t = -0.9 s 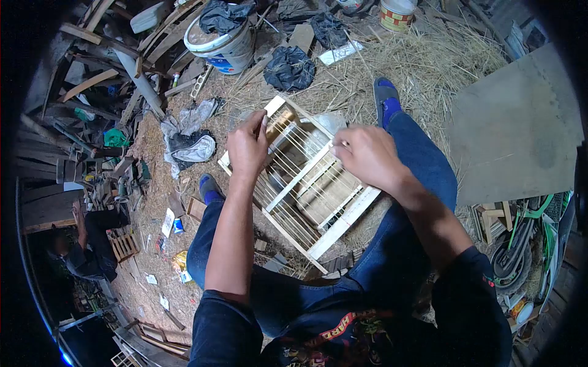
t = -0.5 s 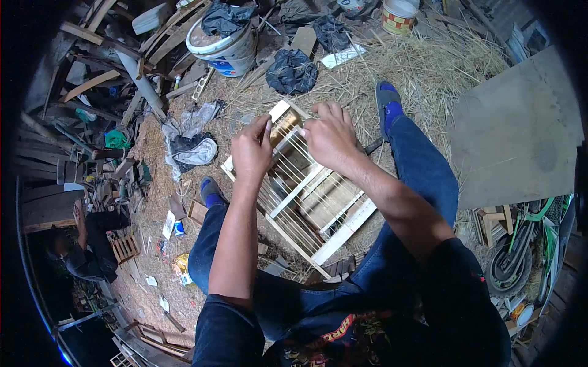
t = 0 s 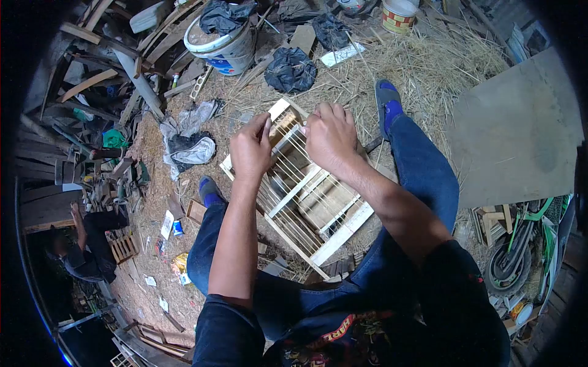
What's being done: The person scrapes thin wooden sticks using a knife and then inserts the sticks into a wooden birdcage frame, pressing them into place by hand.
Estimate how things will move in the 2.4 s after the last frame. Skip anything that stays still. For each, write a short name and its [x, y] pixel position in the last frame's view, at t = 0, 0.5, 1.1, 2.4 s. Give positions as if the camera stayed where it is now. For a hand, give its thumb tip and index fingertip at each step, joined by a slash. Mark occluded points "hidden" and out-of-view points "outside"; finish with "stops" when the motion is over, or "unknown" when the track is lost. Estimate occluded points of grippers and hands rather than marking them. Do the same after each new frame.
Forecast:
left hand: [268, 122]/[266, 116] [268, 122]/[267, 116] [272, 121]/[268, 114] [265, 216]/[259, 206]
right hand: [306, 130]/[312, 127] [304, 130]/[309, 126] [301, 124]/[307, 123] [349, 163]/[348, 159]

